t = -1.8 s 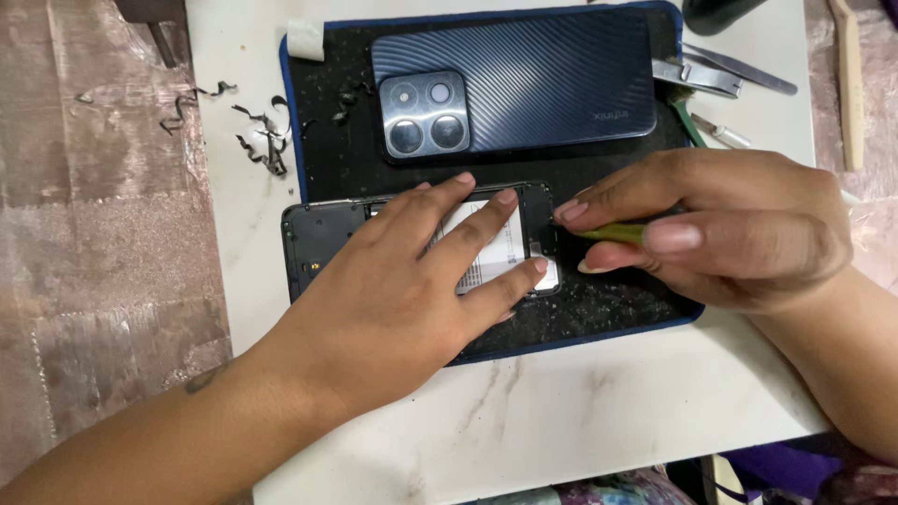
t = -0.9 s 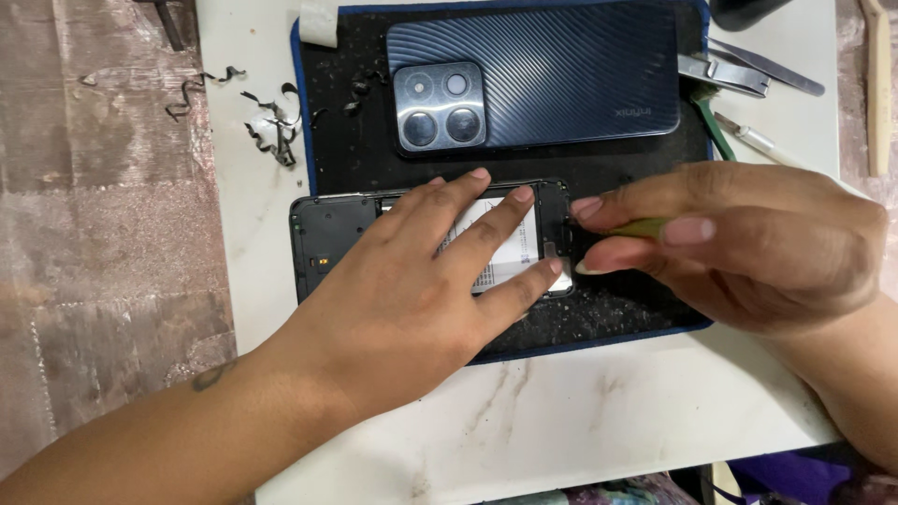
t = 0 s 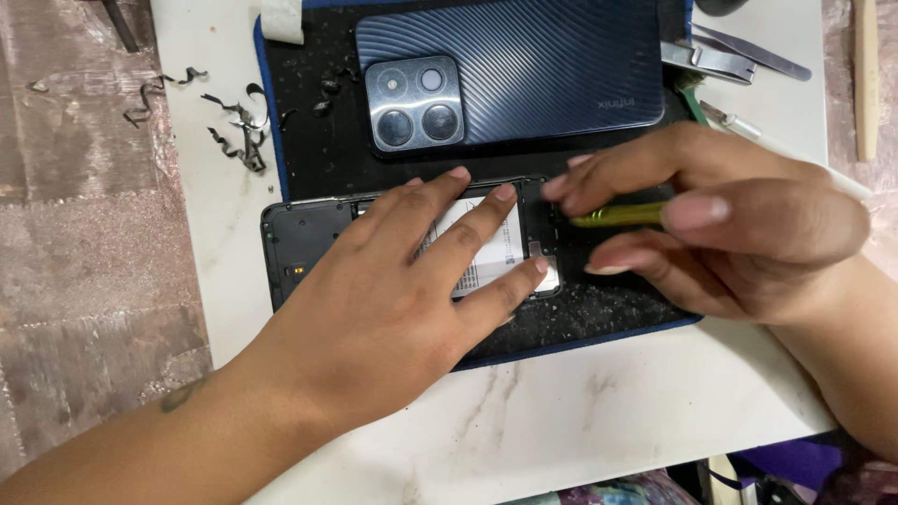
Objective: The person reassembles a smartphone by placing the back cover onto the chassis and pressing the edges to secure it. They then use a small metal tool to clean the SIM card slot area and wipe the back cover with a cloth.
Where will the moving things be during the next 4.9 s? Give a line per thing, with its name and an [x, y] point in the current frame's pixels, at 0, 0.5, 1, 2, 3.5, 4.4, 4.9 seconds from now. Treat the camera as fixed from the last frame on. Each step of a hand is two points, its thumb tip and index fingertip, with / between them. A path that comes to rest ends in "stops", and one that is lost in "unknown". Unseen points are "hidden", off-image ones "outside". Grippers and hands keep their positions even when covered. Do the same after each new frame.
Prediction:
opened black smartphone chassis: [411, 248] [413, 250] [410, 253] [416, 284] stops
lime green precision screwdriver: [645, 213] [656, 210] [669, 222] [703, 158] [672, 213] [658, 212] [677, 216]
left hand: [479, 307]/[533, 263] [482, 308]/[535, 265] [503, 327]/[530, 228] [507, 355]/[528, 258] stops
right hand: [646, 234]/[614, 218] [609, 238]/[637, 194] [633, 273]/[621, 218] [623, 201]/[793, 63] [722, 196]/[577, 211] [652, 233]/[596, 184] [645, 266]/[658, 187]

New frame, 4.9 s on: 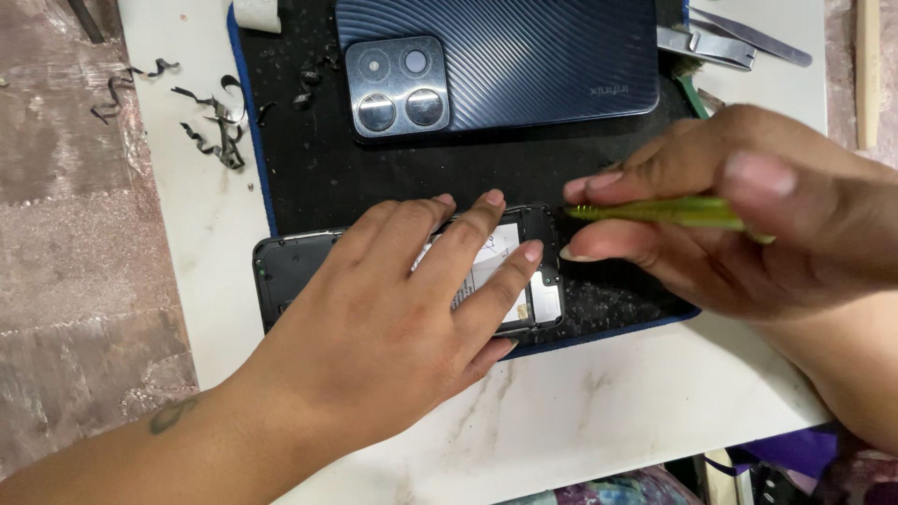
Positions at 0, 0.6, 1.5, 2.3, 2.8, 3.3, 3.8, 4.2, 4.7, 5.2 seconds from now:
lime green precision screwdriver: [673, 212] [644, 221] [594, 238] [638, 201] [621, 201] [572, 217] [561, 222] [568, 216] [575, 207] [582, 207]
right hand: [641, 263]/[654, 182] [602, 246]/[612, 219] [583, 231]/[632, 211] [609, 212]/[665, 134] [599, 215]/[643, 154] [580, 215]/[603, 196] [586, 239]/[587, 203] [579, 215]/[603, 190] [597, 215]/[588, 198] [545, 242]/[604, 166]

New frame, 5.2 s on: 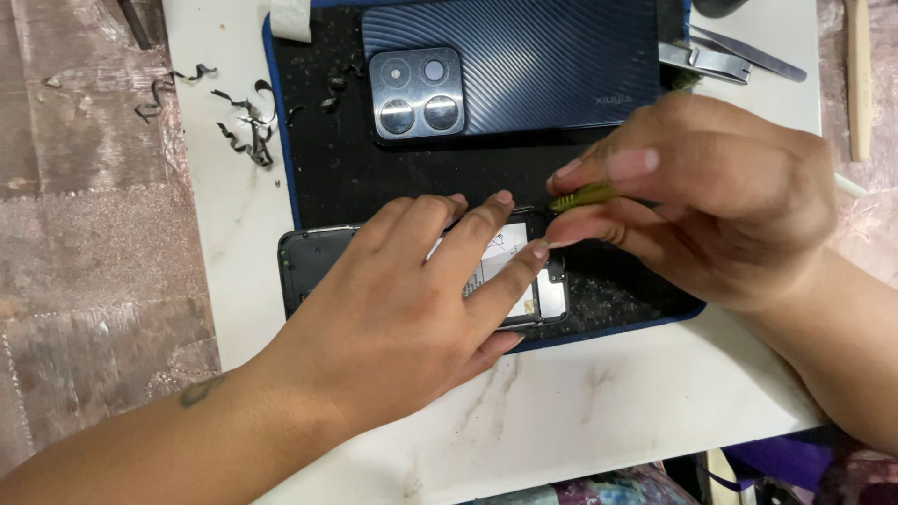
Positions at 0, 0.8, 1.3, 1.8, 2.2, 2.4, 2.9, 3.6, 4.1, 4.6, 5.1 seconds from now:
opened black smartphone chassis: [424, 275] [422, 274] [422, 273] [421, 273] [425, 271] [425, 276] [428, 280] [426, 284] [431, 285] [432, 287] [414, 305]
lime green precision screwdriver: [592, 194] [589, 195] [593, 189] [584, 196] [631, 164] [635, 163] [639, 268] [587, 298] [709, 294] [604, 289] [657, 278]
left hand: [508, 349]/[533, 253] [509, 344]/[531, 252] [510, 344]/[531, 251] [509, 339]/[530, 246] [510, 344]/[534, 248] [512, 346]/[538, 253] [511, 354]/[539, 261] [513, 352]/[540, 258] [512, 351]/[543, 258] [516, 360]/[538, 260] [464, 281]/[533, 196]
right hand: [557, 229]/[613, 152] [570, 203]/[612, 160] [591, 201]/[601, 166] [569, 209]/[598, 157] [556, 234]/[669, 96] [581, 205]/[661, 93] [675, 261]/[643, 244] [596, 308]/[594, 277] [693, 281]/[695, 278] [601, 300]/[600, 273] [650, 283]/[652, 271]

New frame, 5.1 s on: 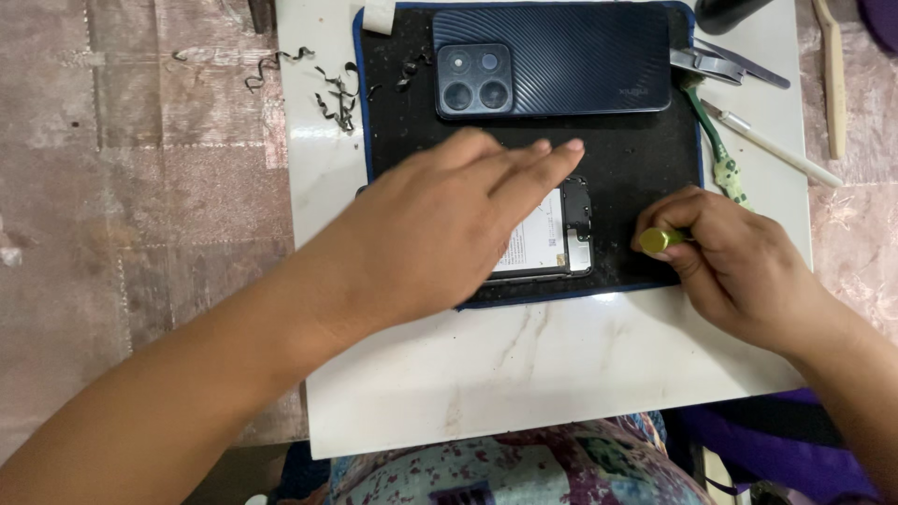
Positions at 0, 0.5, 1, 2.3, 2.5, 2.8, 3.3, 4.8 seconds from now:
opened black smartphone chassis: [474, 234] [468, 237] [460, 236] [517, 262] [538, 282] [546, 285] [542, 281] [531, 280]
lime green precision screwdriver: [671, 238] [664, 194] [643, 192] stops
left hand: [517, 215]/[582, 132] [421, 206]/[457, 183] [401, 198]/[417, 180] [485, 286]/[500, 245] [496, 308]/[525, 273] [510, 324]/[521, 286] [508, 324]/[523, 287] [499, 332]/[503, 288]
right hand: [664, 244]/[666, 232] [660, 218]/[658, 163] [602, 241]/[587, 212] [575, 270]/[563, 221] [579, 294]/[572, 246] [569, 297]/[569, 249] [766, 231]/[794, 196] [602, 365]/[563, 303]

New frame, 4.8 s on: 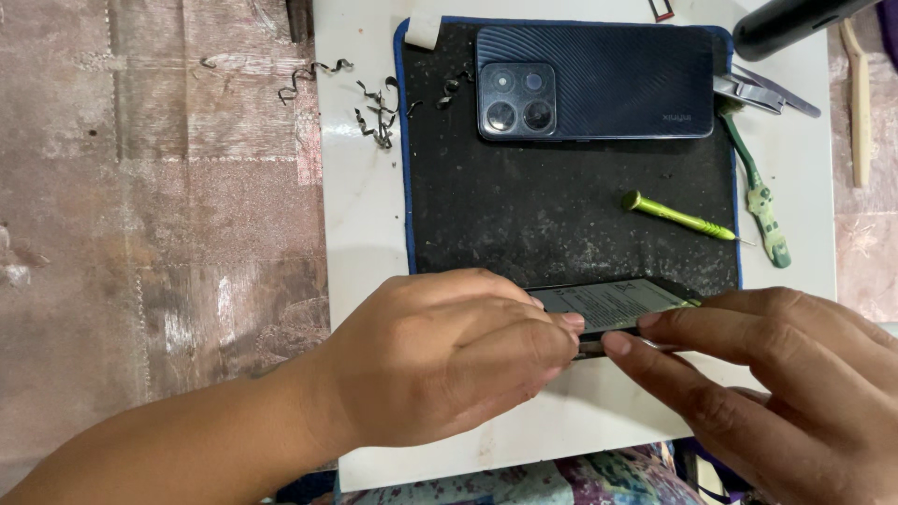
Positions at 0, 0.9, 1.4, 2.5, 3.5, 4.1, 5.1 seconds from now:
left hand: [554, 381]/[566, 338] [561, 378]/[572, 350] [556, 378]/[579, 354] [567, 379]/[570, 334] [565, 377]/[570, 334] [567, 381]/[565, 337] [550, 385]/[587, 373]
right hand: [652, 412]/[616, 347] [650, 405]/[614, 339] [648, 402]/[611, 344] [594, 370]/[607, 347] [598, 370]/[583, 347] [587, 375]/[600, 349] [596, 366]/[600, 353]

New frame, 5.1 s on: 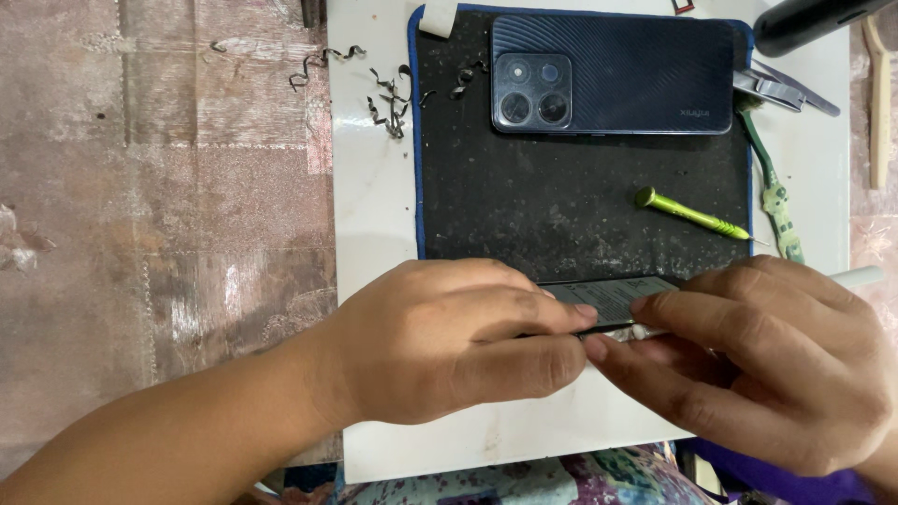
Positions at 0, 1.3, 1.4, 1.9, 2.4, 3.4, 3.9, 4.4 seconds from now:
white-handled craft knife: [737, 304] [710, 331] [769, 339] [678, 316] [675, 284] [684, 290] [723, 315] [729, 322]
left hand: [560, 378]/[599, 367] [557, 377]/[550, 362] [557, 375]/[555, 359] [570, 387]/[553, 339] [565, 395]/[549, 343] [560, 394]/[554, 332] [545, 367]/[574, 342] [539, 365]/[579, 354]
right hand: [605, 361]/[610, 347] [637, 367]/[631, 341] [646, 342]/[637, 316] [607, 361]/[582, 338] [616, 350]/[599, 331] [617, 354]/[594, 338] [608, 377]/[604, 349] [640, 385]/[589, 339]

